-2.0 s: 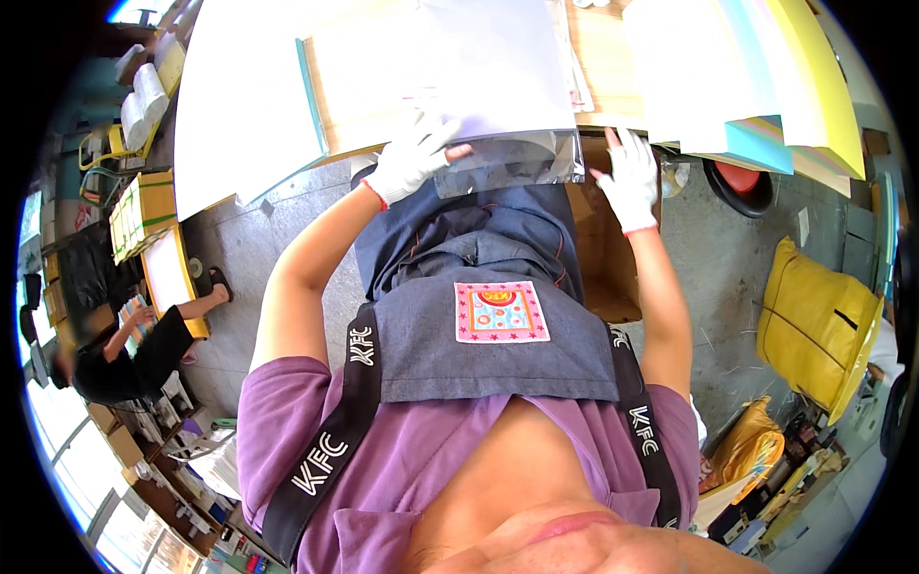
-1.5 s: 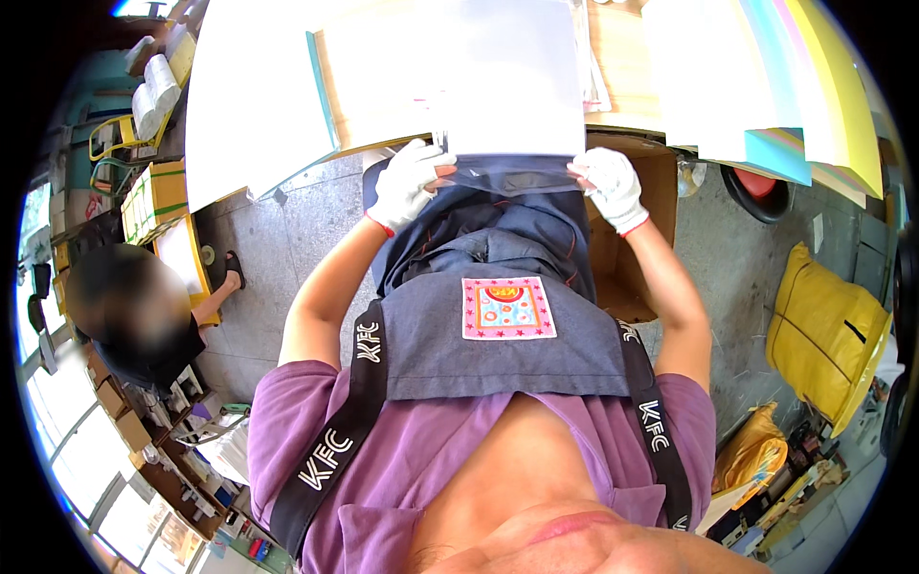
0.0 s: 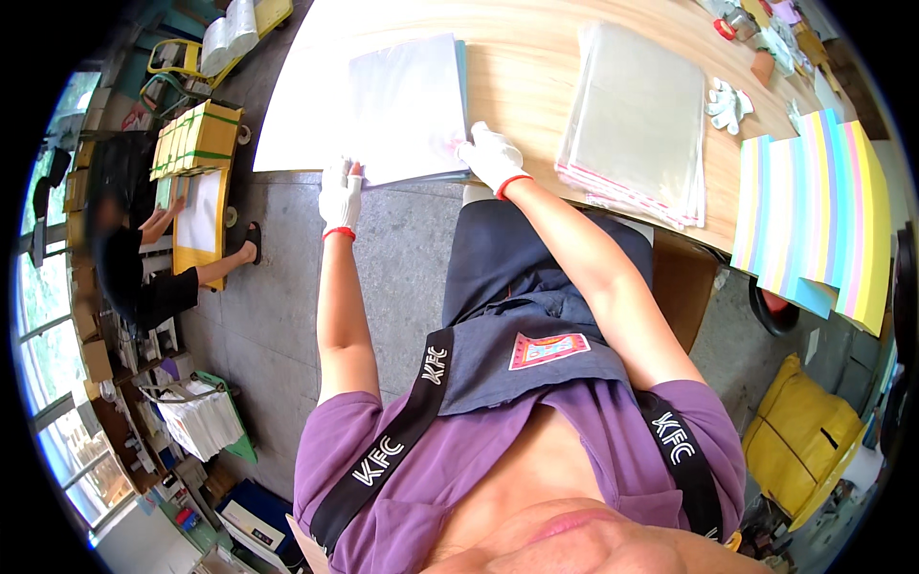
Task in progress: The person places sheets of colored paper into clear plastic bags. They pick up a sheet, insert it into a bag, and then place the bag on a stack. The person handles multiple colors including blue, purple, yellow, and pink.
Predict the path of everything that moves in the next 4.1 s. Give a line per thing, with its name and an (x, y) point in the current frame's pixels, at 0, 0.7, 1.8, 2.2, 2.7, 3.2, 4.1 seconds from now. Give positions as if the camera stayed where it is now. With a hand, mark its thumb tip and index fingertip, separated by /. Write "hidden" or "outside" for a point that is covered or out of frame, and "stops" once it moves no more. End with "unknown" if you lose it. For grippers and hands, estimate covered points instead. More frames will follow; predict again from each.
purple paper in clear bag: (408, 110) (471, 117) stops
sheaf of yellow paper: (869, 222) (860, 258) (873, 295) (876, 308) (855, 303) (846, 276) (873, 296)
left hand: (354, 164)/(341, 157) (415, 135)/(394, 105) (651, 259)/(684, 239) (697, 280)/(734, 271) (800, 300)/(836, 291) (860, 275)/(865, 268) (860, 272)/(871, 277)
right hand: (453, 142)/(481, 138) (876, 306)/(883, 290) (854, 313)/(862, 305) (857, 310)/(864, 304) (855, 314)/(863, 313) (848, 304)/(867, 298) (853, 310)/(861, 294)

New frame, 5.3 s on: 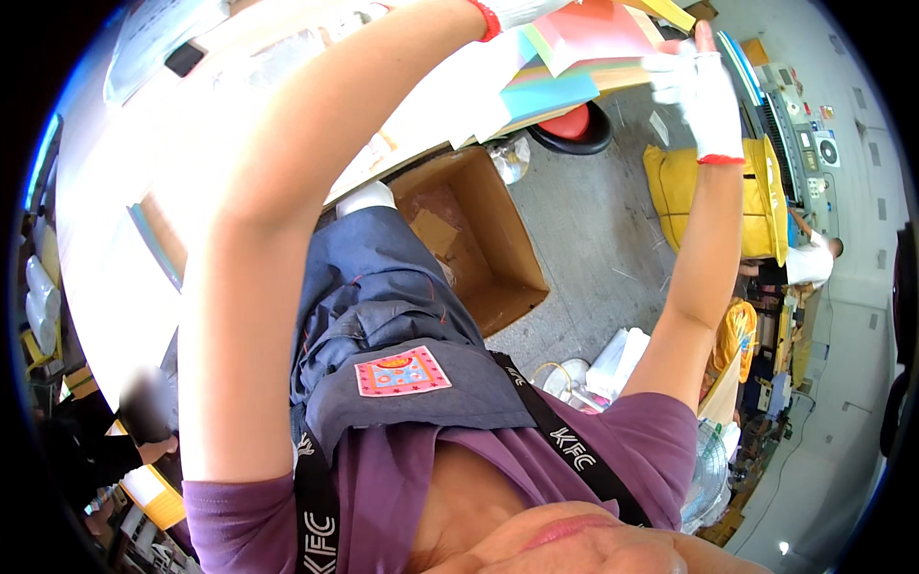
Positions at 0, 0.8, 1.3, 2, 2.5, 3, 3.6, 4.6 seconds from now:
sheaf of yellow paper: (661, 11) (580, 16) (349, 227) (362, 174) (334, 169) (325, 148) (310, 148) (305, 147)
clear plastic bag: hidden (293, 125) (284, 115) (256, 120) (284, 136) (323, 163) (312, 165) (309, 164)
left hand: (560, 13)/outside (284, 186)/(281, 170) (262, 174)/(260, 169) (278, 195)/(250, 171) (314, 215)/(318, 209) (338, 267)/(344, 264) (298, 269)/(308, 271) (291, 263)/(306, 244)
right hand: (674, 41)/(665, 25) (666, 47)/(646, 35) (437, 207)/(417, 200) (441, 196)/(424, 184) (392, 194)/(391, 185) (361, 219)/(361, 201) (309, 270)/(314, 262) (390, 191)/(368, 179)

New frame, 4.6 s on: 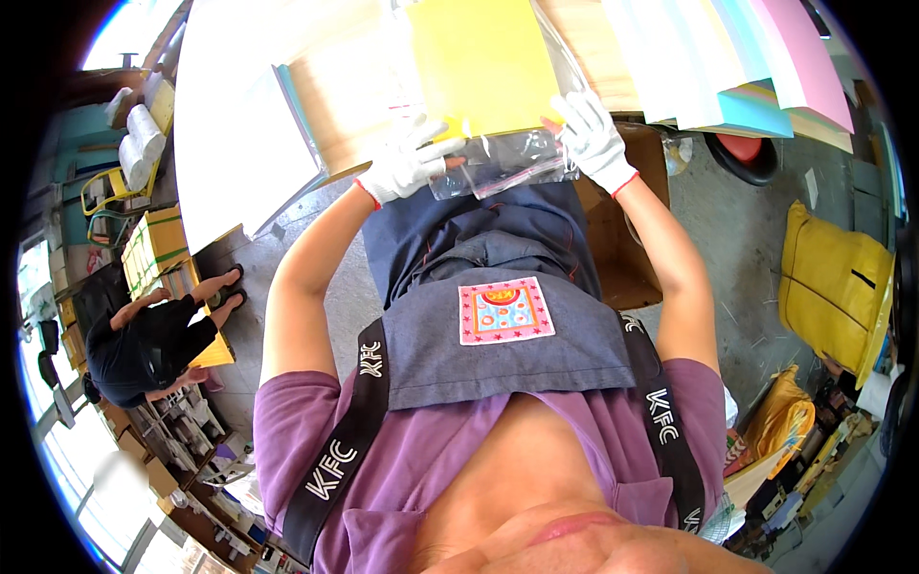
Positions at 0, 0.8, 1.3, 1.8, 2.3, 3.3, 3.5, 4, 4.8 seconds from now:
sheaf of yellow paper: (482, 60) (476, 97) (344, 108) (265, 149) (255, 151) stops
clear plastic bag: (485, 77) (476, 97) (344, 108) (265, 149) (255, 151) stops
left hand: (436, 171)/(460, 158) (416, 157)/(423, 155) (317, 180)/(318, 173) (255, 221)/(252, 216) (392, 159)/(379, 127) (477, 102)/(469, 72) (477, 100)/(469, 73) (477, 99)/(470, 72) (779, 76)/(786, 58)
right hand: (561, 133)/(545, 114) (563, 129)/(557, 154) (435, 135)/(444, 122) (322, 143)/(343, 128) (811, 99)/(815, 82) (821, 104)/(822, 94) (822, 105)/(823, 95) (823, 103)/(824, 95) (798, 73)/(811, 78)

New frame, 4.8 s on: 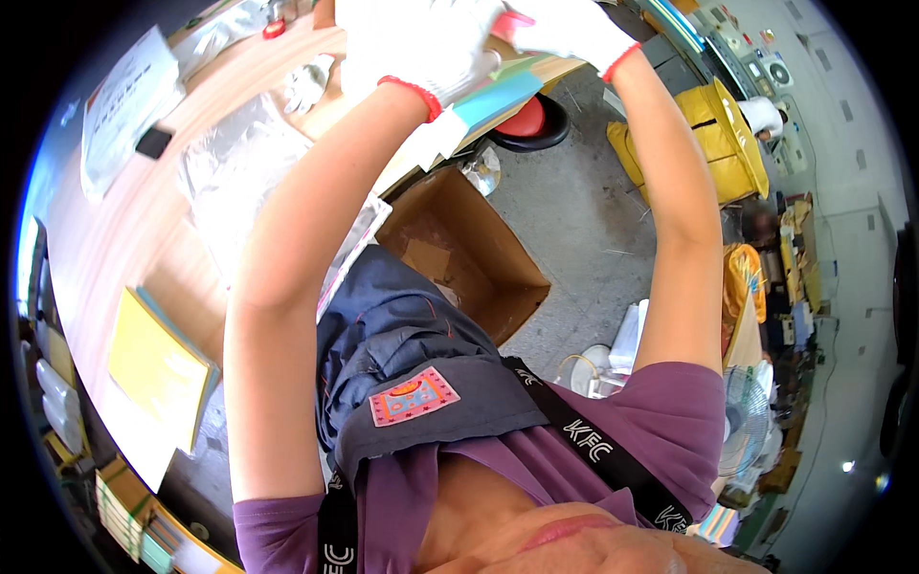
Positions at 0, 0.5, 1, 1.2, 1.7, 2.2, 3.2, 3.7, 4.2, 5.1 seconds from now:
sheaf of pink paper: (508, 23) (560, 23) outside (496, 33) (326, 291) (306, 244) (294, 251) (308, 245) (276, 263) (262, 214)
clear plastic bag: (244, 187) (244, 187) (272, 205) (245, 196) (248, 206) (239, 207) (239, 232) (228, 252) (239, 256) (274, 223)
left hand: (480, 59)/(479, 39) (451, 41)/(442, 28) (304, 259)/(284, 239) (283, 254)/(268, 237) (240, 259)/(244, 241) (229, 265)/(228, 247) (237, 279)/(237, 275) (270, 275)/(276, 274) (285, 285)/(288, 277) (327, 318)/(333, 315)
right hand: (503, 39)/(519, 32) (574, 20)/(540, 28) outside (581, 31)/(564, 28) (445, 241)/(430, 234) (412, 223)/(404, 226) (411, 231)/(398, 239) (421, 226)/(410, 232) (388, 234)/(377, 241) (332, 274)/(323, 271)

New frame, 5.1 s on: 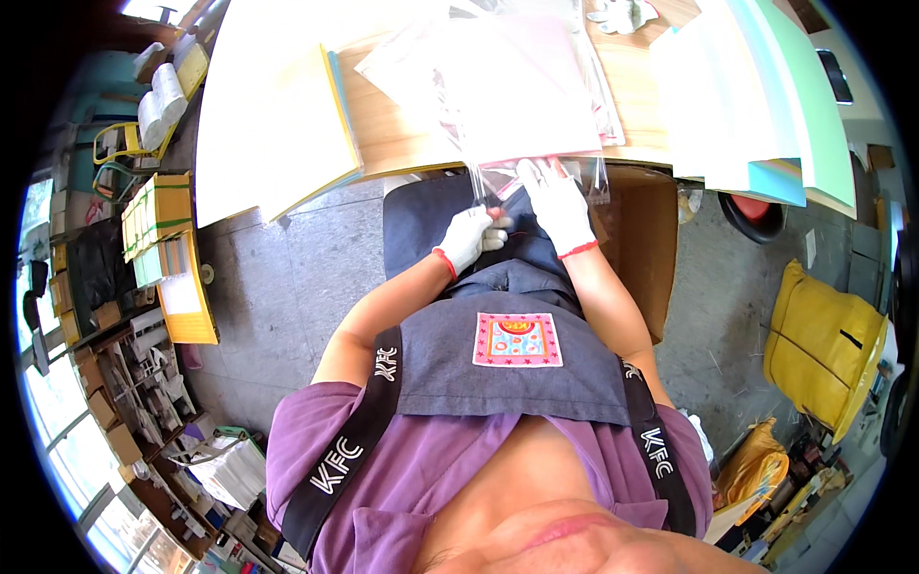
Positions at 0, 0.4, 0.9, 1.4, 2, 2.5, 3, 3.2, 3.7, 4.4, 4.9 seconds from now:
sheaf of pink paper: (520, 86) (514, 80) (519, 83) (506, 98) (500, 92) (508, 135) (449, 123) (325, 123) (300, 128) stops
clear plastic bag: (520, 100) (516, 94) (520, 100) (507, 113) (500, 103) (508, 135) (449, 123) (325, 123) (300, 128) stops
sheaf of pale green paper: (811, 103) (811, 103) (811, 103) (811, 103) (811, 103) (811, 103) (811, 103) (811, 103) (811, 103) (831, 118) (783, 132)
left hand: (494, 212)/(500, 214) (459, 194)/(463, 198) (442, 197)/(453, 200) (441, 199)/(445, 202) (442, 204)/(461, 186) (432, 186)/(440, 191) (382, 178)/(379, 186) (273, 193)/(278, 198) (262, 195)/(228, 194) (491, 132)/(497, 106) (471, 122)/(472, 106)
right hand: (531, 183)/(523, 172) (511, 173)/(509, 155) (459, 201)/(465, 195) (687, 268)/(689, 275) (578, 183)/(565, 171) (577, 176)/(574, 187) (521, 149)/(518, 147) (393, 140)/(405, 133) (583, 106)/(565, 99) (877, 190)/(855, 175) (839, 205)/(825, 183)

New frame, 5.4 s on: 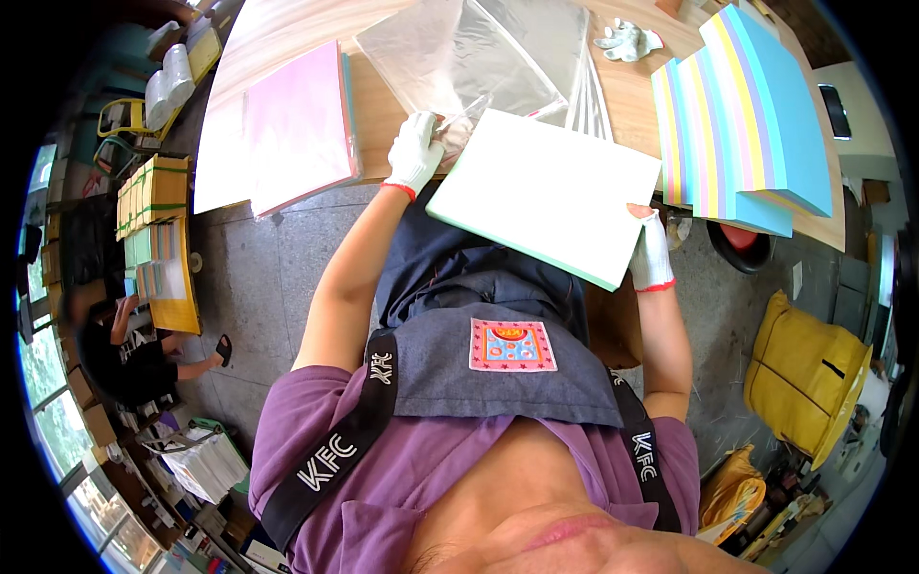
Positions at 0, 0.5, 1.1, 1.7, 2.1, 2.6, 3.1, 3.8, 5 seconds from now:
sheaf of pale green paper: (546, 194) (542, 148) (527, 149) (526, 152) (523, 135) (526, 110) (513, 116) (515, 120) (513, 156)
clear plastic bag: (481, 65) (464, 68) (466, 83) (514, 109) (523, 121) (527, 127) (513, 133) (515, 138) (515, 156)
thin adhesive backing strip: hidden hidden hidden hidden hidden (530, 220) (517, 228) (568, 213) hidden
left hand: (436, 138)/(438, 125) (422, 115)/(422, 98) (509, 121)/(484, 97) (502, 215)/(506, 211) (505, 219)/(513, 221) (467, 215)/(470, 220) (459, 220)/(460, 226) (440, 225)/(446, 232) (439, 204)/(445, 216)
right hand: (633, 203)/(614, 189) (617, 187)/(599, 188) (590, 204)/(579, 190) (551, 213)/(548, 208) (550, 191)/(545, 190) (513, 223)/(501, 221) (488, 186)/(476, 154) (642, 219)/(635, 231) (574, 208)/(578, 217)

